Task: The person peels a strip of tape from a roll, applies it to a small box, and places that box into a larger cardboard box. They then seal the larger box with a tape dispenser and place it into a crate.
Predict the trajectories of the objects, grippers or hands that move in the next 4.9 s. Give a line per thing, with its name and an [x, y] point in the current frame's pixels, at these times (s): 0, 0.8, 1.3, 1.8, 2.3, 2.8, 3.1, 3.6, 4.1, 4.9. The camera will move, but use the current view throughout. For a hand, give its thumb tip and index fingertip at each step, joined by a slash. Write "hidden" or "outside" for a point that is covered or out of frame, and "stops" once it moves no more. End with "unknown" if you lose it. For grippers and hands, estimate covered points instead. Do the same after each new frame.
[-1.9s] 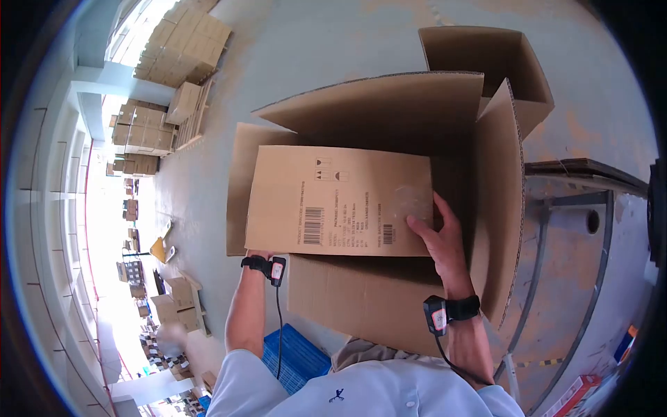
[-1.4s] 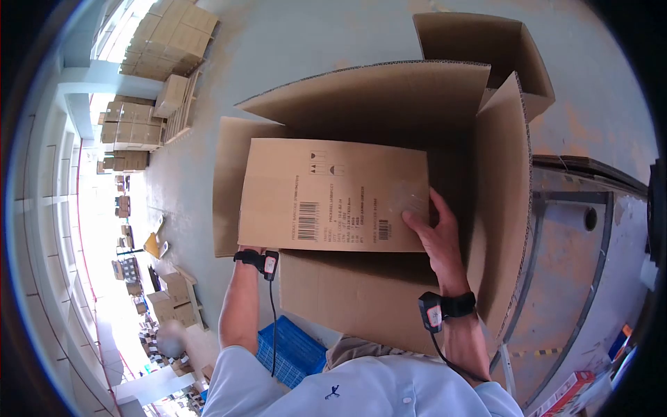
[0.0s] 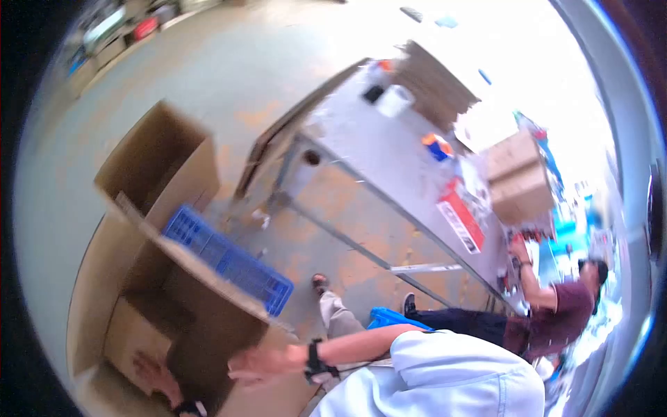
open brown printed carton: [523, 194] [523, 194] [523, 194] [523, 194] [525, 196] [525, 193] [539, 186] [524, 179] [522, 174] [434, 140]
left hand: [155, 359]/[139, 353] [452, 203]/[448, 195] [461, 180]/[462, 176] [454, 177]/[453, 176] [463, 181]/[462, 179] [472, 184]/[470, 182] [492, 172]/[488, 170] [505, 153]/[496, 153] [496, 148]/[491, 144] [427, 74]/[422, 69]
right hand: [242, 388]/[231, 374] [450, 240]/[445, 229] [486, 207]/[485, 199] [557, 193]/[559, 191] [544, 193]/[542, 183] [552, 183]/[552, 185] [574, 185]/[572, 186] [571, 177]/[568, 177] [572, 176]/[568, 175] [495, 173]/[489, 170]

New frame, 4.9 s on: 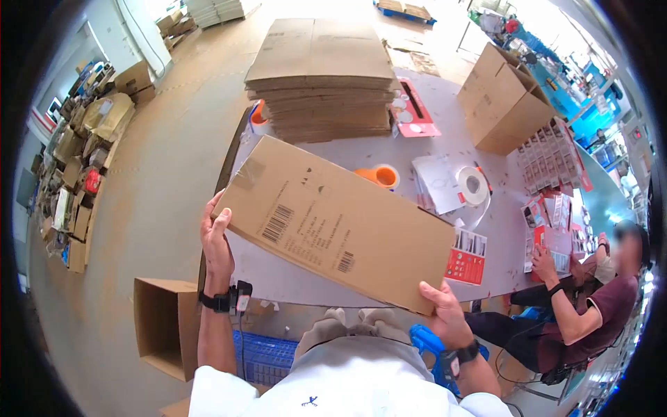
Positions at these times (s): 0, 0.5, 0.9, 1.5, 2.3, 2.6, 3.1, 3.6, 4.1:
open brown printed carton: [336, 224] [320, 243] [357, 226] [271, 206] [293, 211] [298, 197] [280, 227] [264, 218] [261, 195]
left hand: [226, 210]/[226, 191] [220, 235]/[221, 224] [228, 286]/[226, 255] [175, 209]/[182, 198] [208, 202]/[216, 195] [205, 202]/[213, 195] [183, 198]/[192, 188] [162, 194]/[169, 187] [199, 298]/[208, 301]
right hand: [423, 283]/[417, 267] [389, 284]/[378, 275] [283, 345]/[289, 303] [346, 162]/[365, 122] [318, 294]/[284, 269] [310, 274]/[305, 238] [262, 142]/[288, 136] [370, 89]/[373, 87] [482, 269]/[488, 270]

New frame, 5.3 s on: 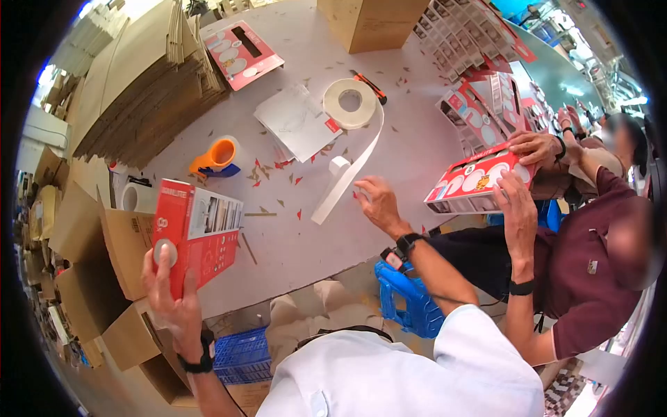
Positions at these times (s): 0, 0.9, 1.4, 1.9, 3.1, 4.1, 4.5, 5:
red Xanlite product box: [196, 236] [193, 218] stops
left hand: [182, 274]/[158, 250] [325, 226]/[320, 207] [311, 248]/[315, 241] [320, 257]/[323, 254] [326, 243]/[330, 243] [329, 244]/[333, 241] [324, 243]/[328, 241] [324, 242]/[327, 239]
right hand: [358, 195]/[355, 185] [346, 206]/[343, 207] [318, 210]/[318, 208] [326, 220]/[326, 232] [341, 224]/[339, 238] [346, 219]/[338, 236] [346, 220]/[335, 235] [337, 229]/[338, 229]

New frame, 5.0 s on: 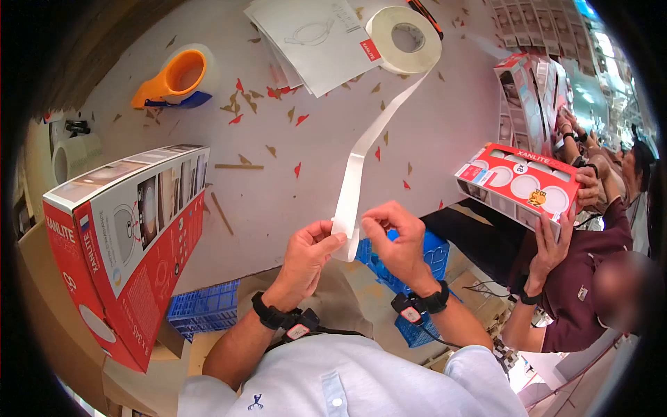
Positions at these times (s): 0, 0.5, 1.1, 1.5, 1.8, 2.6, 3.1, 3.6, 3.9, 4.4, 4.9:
tape roll with white backing strip: [404, 40] [406, 45] [408, 45] [408, 43] [407, 43] [426, 40] [434, 41] [495, 40] [496, 58] [511, 72] [512, 79]
left hand: [342, 234]/[345, 227] [342, 241]/[345, 231] [340, 245]/[341, 239] [343, 243]/[348, 241] [336, 238]/[341, 236] [347, 211]/[352, 201] [367, 223]/[358, 189] [346, 216]/[321, 179] [334, 208]/[315, 177] [322, 195]/[324, 193] [327, 206]/[328, 207]
right hand: [366, 220]/[367, 218] [356, 238]/[355, 233] [355, 239]/[355, 236] [360, 231]/[361, 229] [368, 218]/[373, 220] [407, 196]/[404, 201] [398, 198]/[394, 205] [385, 211]/[379, 213] [362, 186]/[357, 191] [355, 188]/[349, 190] [355, 173]/[348, 177]

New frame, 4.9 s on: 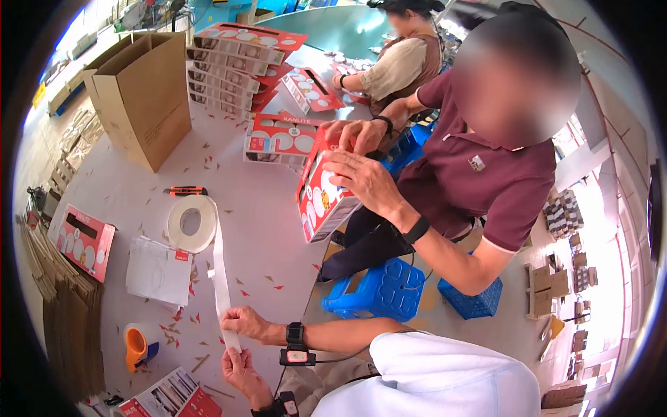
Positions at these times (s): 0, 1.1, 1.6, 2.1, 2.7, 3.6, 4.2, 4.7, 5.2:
red Xanlite product box: [172, 399] [172, 399] [172, 399] [172, 399] [172, 399] [172, 399] [172, 399] [155, 390] [200, 403]
tape roll with white backing strip: [192, 222] [183, 233] [186, 229] [182, 240] [186, 246] stops
left hand: [229, 349]/[233, 348] [226, 347]/[231, 344] [234, 349]/[240, 346] [240, 377]/[240, 374] outside outside outside outside outside
right hand: [223, 325]/[224, 328] [226, 323]/[225, 321] [256, 339]/[254, 340] outside outside outside outside outside outside

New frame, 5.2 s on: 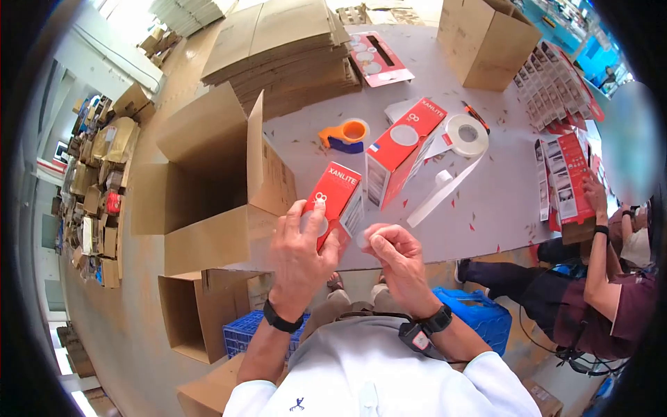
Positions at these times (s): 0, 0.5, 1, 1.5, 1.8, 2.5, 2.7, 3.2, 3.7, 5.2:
open brown printed carton: [211, 186] [211, 186] [211, 186] [211, 186] [211, 186] [211, 186] [211, 186] [211, 186] [192, 198] [259, 193]
red Xanlite product box: [333, 204] [336, 212] [334, 212] [334, 212] [335, 212] [339, 215] [323, 231] [274, 124] [219, 132] [208, 150]
small clear tape seal: [363, 240] [337, 237] [337, 236] [337, 235] [339, 232] hidden hidden hidden hidden hidden
left hand: [329, 234]/[320, 206] [325, 245]/[317, 219] [328, 245]/[327, 228] [329, 245]/[329, 228] [335, 241]/[329, 228] [320, 256]/[300, 218] [269, 297]/[231, 241] [136, 203]/[149, 182] [147, 236]/[146, 214] [201, 235]/[198, 218]
right hand: [376, 240]/[372, 240] [349, 236]/[345, 235] [349, 233]/[346, 234] [348, 230]/[343, 233] [347, 228]/[344, 235] [365, 250]/[368, 244] [411, 253]/[402, 243] [417, 103]/[390, 61] [146, 122]/[186, 73] [131, 153]/[163, 114]

